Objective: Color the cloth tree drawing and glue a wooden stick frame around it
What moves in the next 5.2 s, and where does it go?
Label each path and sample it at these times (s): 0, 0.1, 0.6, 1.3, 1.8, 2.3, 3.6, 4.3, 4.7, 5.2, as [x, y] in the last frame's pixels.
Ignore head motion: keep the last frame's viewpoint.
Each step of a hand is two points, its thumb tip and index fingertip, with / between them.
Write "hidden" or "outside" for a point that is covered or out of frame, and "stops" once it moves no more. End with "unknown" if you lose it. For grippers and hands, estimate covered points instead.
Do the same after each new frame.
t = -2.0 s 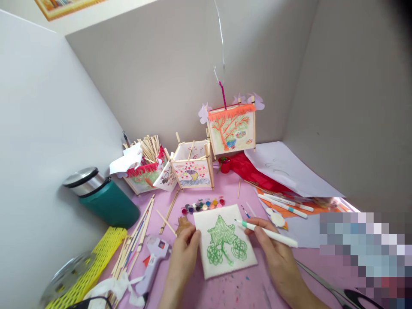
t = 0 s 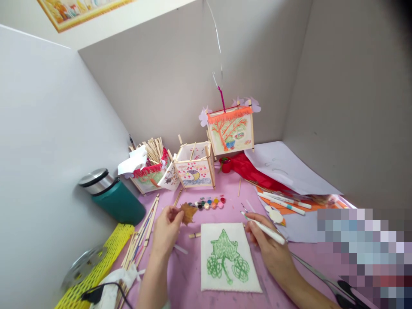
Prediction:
white marker with green band: [265, 228] [264, 231] [260, 231] [253, 230] [255, 232] [259, 228] [254, 236] stops
dried brown leaf: [188, 213] [196, 215] [220, 228] [230, 235] [229, 231] [235, 225] [226, 229] stops
left hand: [184, 211]/[182, 213] [191, 213]/[187, 213] [214, 224]/[208, 220] [225, 227]/[224, 232] [224, 229]/[223, 231] [221, 233]/[224, 221] [229, 232]/[227, 235] [222, 227]/[223, 239] [219, 225]/[223, 234] [222, 226]/[221, 233]
right hand: [252, 222]/[248, 217] [251, 224]/[247, 218] [244, 227]/[242, 216] [239, 226]/[236, 218] [240, 226]/[238, 218] [243, 221]/[242, 215] [238, 231]/[236, 221] stops

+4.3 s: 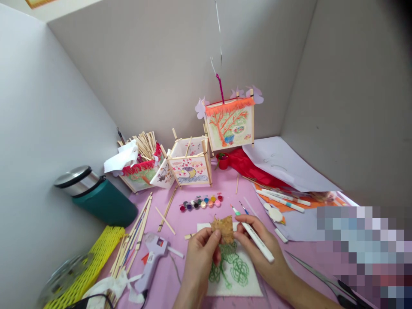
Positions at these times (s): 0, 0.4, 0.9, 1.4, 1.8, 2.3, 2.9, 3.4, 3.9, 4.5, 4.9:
white marker with green band: [255, 238] [254, 237] [253, 237] [253, 236] [257, 229] [251, 235] [256, 230] [263, 223] [279, 221] [238, 204] [233, 213]
dried brown leaf: [223, 229] [224, 228] [224, 229] [223, 232] [198, 225] [198, 244] [178, 245] hidden hidden [173, 246] [173, 246]
left hand: [219, 229]/[221, 242] [216, 227]/[220, 236] [220, 228]/[219, 235] [225, 232]/[223, 238] [199, 225]/[197, 225] [200, 245]/[197, 241] [172, 247]/[172, 241] [203, 243]/[199, 233] [196, 244]/[197, 236] [196, 247]/[201, 235] [196, 247]/[202, 236]
right hand: [237, 232]/[236, 220] [238, 231]/[236, 220] [237, 231]/[235, 221] [237, 231]/[236, 222] [245, 224]/[243, 214] [241, 232]/[238, 217] [246, 224]/[242, 213] [257, 218]/[249, 210] [274, 218]/[269, 211] [230, 202]/[222, 212] [222, 210]/[220, 217]

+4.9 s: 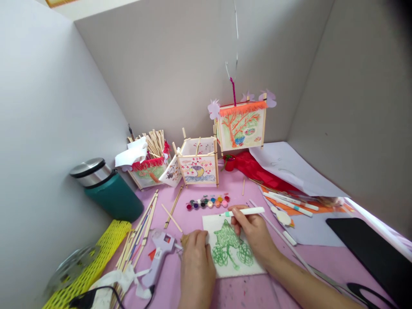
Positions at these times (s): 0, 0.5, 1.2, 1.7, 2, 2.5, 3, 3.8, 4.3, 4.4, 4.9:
white marker with green band: [245, 212] [275, 204] [290, 261] [284, 233] [279, 217] [247, 216] [250, 216] [248, 212] stops
right hand: [234, 208]/[231, 216] [261, 201]/[253, 197] [292, 260]/[275, 251] [275, 231]/[265, 217] [260, 212]/[253, 213] [232, 218]/[232, 220] [235, 216]/[235, 220] stops

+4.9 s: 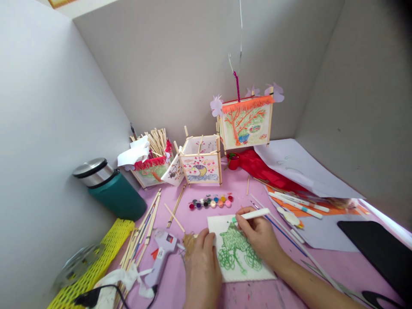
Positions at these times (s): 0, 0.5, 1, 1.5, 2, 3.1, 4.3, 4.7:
white marker with green band: [252, 215] [257, 218] [255, 216] [254, 214] [253, 226] hidden hidden [191, 236]
white marker with orange band: [308, 204] [308, 204] [308, 204] [308, 204] [308, 204] [308, 204] [308, 204] [308, 191]
right hand: [237, 216]/[237, 219] [241, 214]/[241, 214] [239, 215]/[238, 218] [239, 215]/[239, 219] [238, 222]/[232, 217] [284, 193]/[271, 184] [304, 200]/[301, 201] [301, 192]/[297, 197]

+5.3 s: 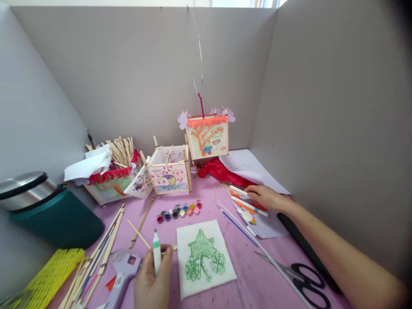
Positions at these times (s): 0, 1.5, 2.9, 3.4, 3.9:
white marker with green band: [157, 252] [161, 292] [174, 285] [173, 277] outside
white marker with orange band: [243, 193] [171, 259] [184, 268] [178, 265] [102, 305]
small white marker cap: hidden hidden [224, 251] [240, 246] [247, 258]
left hand: [175, 248]/[172, 248] [177, 272]/[184, 253] [194, 264]/[197, 250] [171, 258]/[186, 262] [132, 293]/[130, 307]
right hand: [248, 194]/[244, 197] [260, 210]/[253, 212] [222, 254]/[216, 251] [242, 247]/[240, 249] [239, 229]/[237, 232]

